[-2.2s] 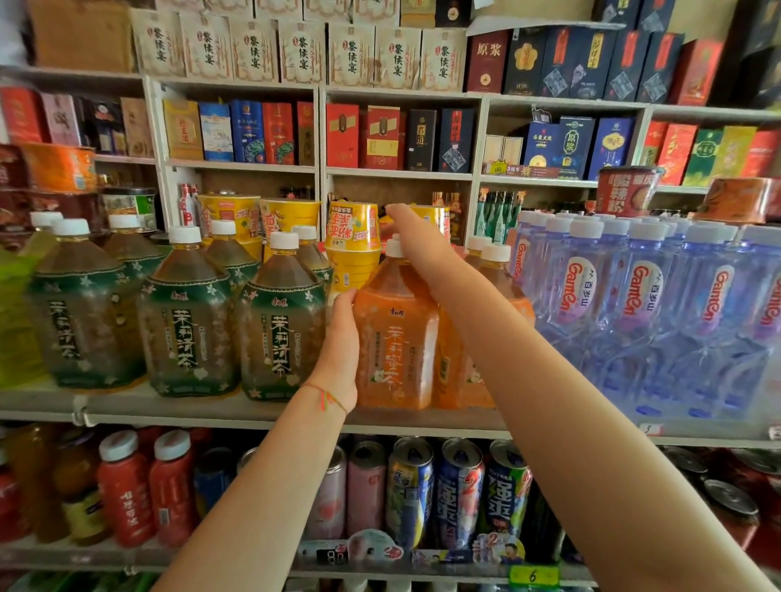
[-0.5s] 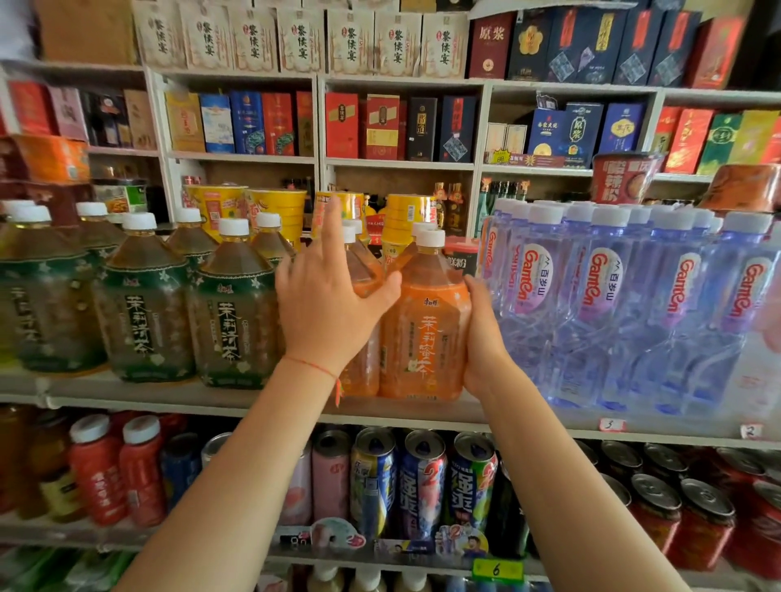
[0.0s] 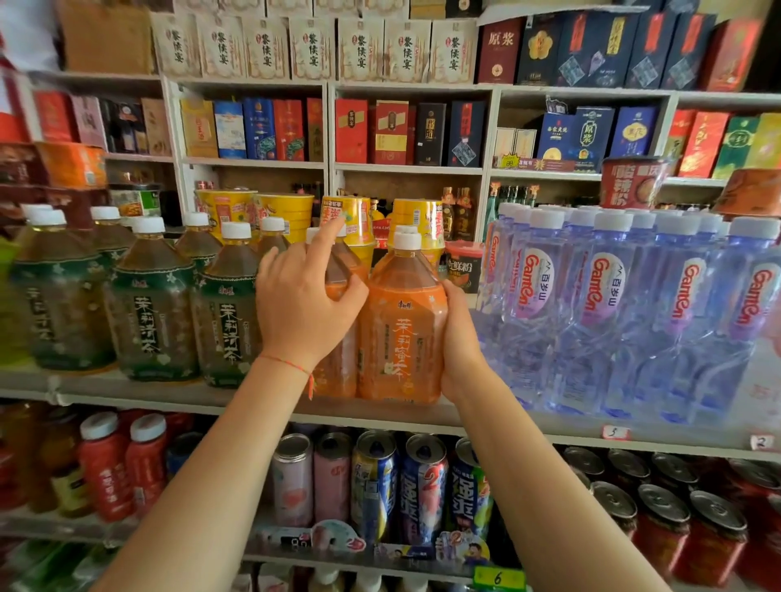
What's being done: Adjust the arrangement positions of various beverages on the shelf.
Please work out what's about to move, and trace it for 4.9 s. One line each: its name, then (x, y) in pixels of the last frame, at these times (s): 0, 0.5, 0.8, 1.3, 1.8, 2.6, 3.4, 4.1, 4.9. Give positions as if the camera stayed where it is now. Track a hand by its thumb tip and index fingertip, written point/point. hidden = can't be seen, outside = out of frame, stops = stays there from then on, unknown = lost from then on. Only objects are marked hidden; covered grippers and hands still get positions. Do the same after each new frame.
dark green jasmine tea bottle: (234, 317) (234, 317) (234, 317) (255, 316) (278, 323) (278, 323) (236, 315) (244, 317) (257, 315)
dark green jasmine tea bottle: (154, 311) (154, 311) (172, 310) (180, 311) (189, 313) (176, 311) (150, 307) (174, 309) (175, 308)
dark green jasmine tea bottle: (199, 262) (199, 262) (199, 262) (199, 262) (216, 263) (227, 260) stops
left hand: (356, 266)/(340, 220) (180, 261)/(162, 224) (153, 239)/(157, 228) (146, 244)/(181, 261) (143, 257)/(192, 278) (138, 263)/(174, 278) (149, 270)/(154, 269) (132, 254)/(188, 268) (6, 265)/(10, 241)
right hand: (445, 281)/(401, 298) (230, 254)/(237, 206) (221, 230)/(255, 190) (213, 205)/(252, 207) (207, 219)/(217, 219) (251, 230)/(274, 242) (213, 224)/(221, 233) (226, 231)/(229, 230) (67, 231)/(74, 219)

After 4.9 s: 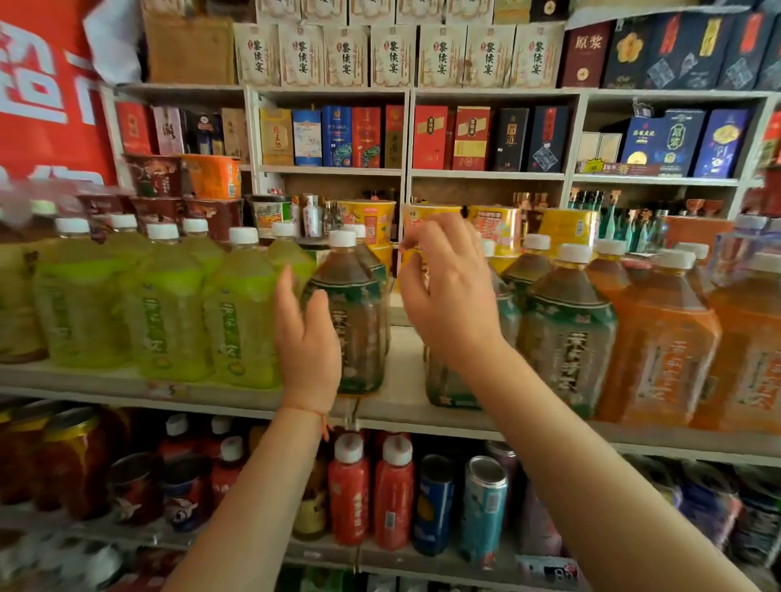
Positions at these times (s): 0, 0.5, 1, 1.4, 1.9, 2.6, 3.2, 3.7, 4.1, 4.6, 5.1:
dark green jasmine tea bottle: (345, 321) (342, 319) (365, 328) (386, 330) (406, 321) (406, 321) (406, 321) (406, 321) (406, 321) (406, 321) hidden
dark green jasmine tea bottle: (366, 287) (345, 281) (369, 286) (390, 286) (374, 282) (374, 282) (374, 282) (374, 282) hidden hidden hidden
lime green tea bottle: (248, 317) (248, 317) (248, 317) (248, 317) (248, 317) (271, 316) (283, 322) (312, 325) (340, 325) stops
lime green tea bottle: (290, 275) (290, 275) (290, 275) (290, 275) (290, 275) (257, 275) (274, 278) (291, 281) (221, 270) stops
lime green tea bottle: (170, 311) (170, 311) (170, 311) (170, 311) (170, 311) (170, 311) (170, 311) (170, 311) (170, 311) (203, 312) (231, 318)
lime green tea bottle: (203, 262) (203, 262) (203, 262) (203, 262) (203, 262) (203, 262) (203, 262) (203, 262) (203, 262) (181, 271) (213, 275)
left hand: (316, 288)/(299, 262) (308, 273)/(351, 287) (330, 278)/(370, 296) (357, 279)/(391, 289) (209, 299)/(204, 269) (226, 261)/(270, 275) (245, 267)/(284, 277) (264, 277)/(297, 281) (94, 272)/(97, 247) (160, 265)/(192, 274) (180, 271)/(188, 280)
right hand: (414, 255)/(410, 242) (318, 253)/(362, 247) (346, 263)/(373, 202) (366, 272)/(381, 269) (261, 297)/(266, 258) (219, 279)/(298, 268) (228, 256)/(257, 204) (260, 278)/(288, 257) (152, 285)/(163, 239) (113, 265)/(149, 244) (138, 267)/(174, 255)

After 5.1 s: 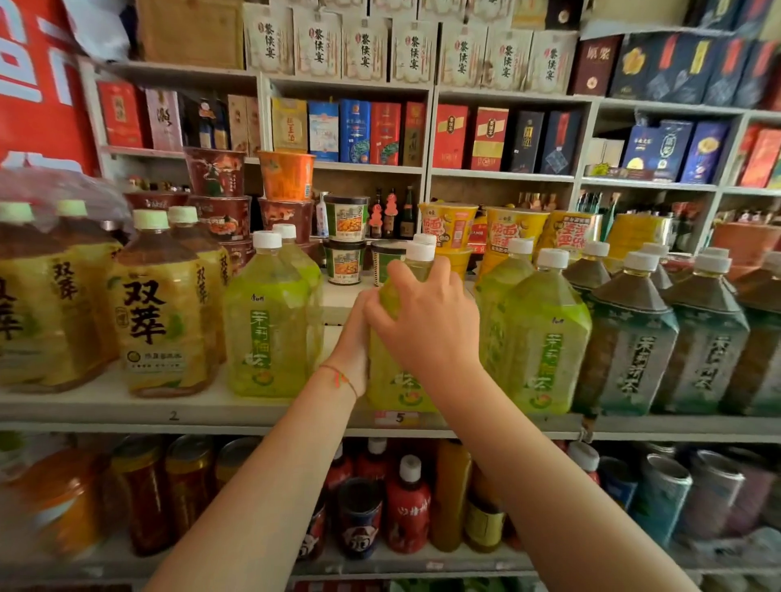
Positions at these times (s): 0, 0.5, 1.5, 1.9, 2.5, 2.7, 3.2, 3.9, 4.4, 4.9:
lime green tea bottle: (410, 336) (449, 337) (476, 336) stops
lime green tea bottle: (417, 293) (447, 293) (438, 294) (438, 294) (438, 294) (438, 294) (438, 294) hidden hidden hidden
lime green tea bottle: (269, 322) (269, 322) (274, 321) (322, 332) (352, 335) (376, 336) (384, 334) stops
lime green tea bottle: (299, 283) (299, 283) (283, 281) (319, 288) (353, 290) (368, 292) (373, 287) stops
yellow label tea bottle: (161, 312) (161, 312) (161, 312) (161, 312) (161, 312) (161, 312) (161, 312) (180, 312) (243, 320) (291, 321)
left hand: (384, 289)/(404, 300) (427, 292)/(454, 298) (265, 294)/(282, 282) (316, 307)/(324, 292) (316, 284)/(356, 290) (338, 285)/(371, 285) (166, 287)/(154, 264) (133, 278)/(184, 295) (200, 286)/(261, 307) (251, 280)/(303, 293)
right hand: (378, 290)/(396, 274) (430, 292)/(442, 270) (228, 324)/(287, 294) (285, 329)/(319, 306) (307, 308)/(334, 268) (337, 309)/(363, 272) (259, 320)/(272, 278) (140, 316)/(205, 290) (202, 328)/(280, 265) (257, 306)/(275, 255)

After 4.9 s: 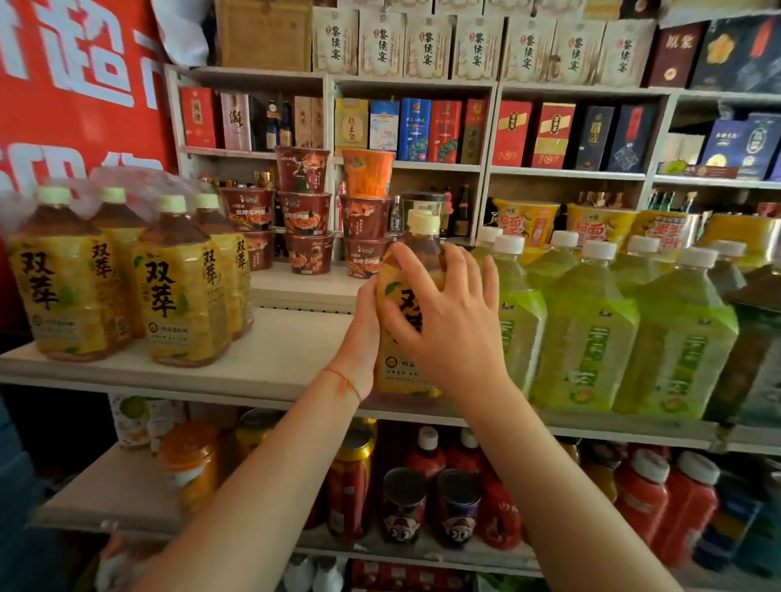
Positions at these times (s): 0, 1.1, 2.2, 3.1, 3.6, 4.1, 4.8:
yellow label tea bottle: (182, 290) (194, 288) (334, 308) stops
yellow label tea bottle: (70, 283) (70, 283) (70, 283) (91, 282) (150, 292) (268, 304) (263, 302)
left hand: (382, 271)/(428, 284) (149, 240)/(207, 261) (302, 258)/(349, 278) (44, 232)/(81, 256) (111, 243)/(144, 270) (227, 253)/(279, 275) (195, 289)/(239, 301)
right hand: (393, 296)/(407, 247) (141, 280)/(216, 243) (311, 285)/(331, 234) (23, 276)/(86, 215) (79, 281)/(154, 216) (238, 298)/(266, 241) (377, 306)/(386, 256)

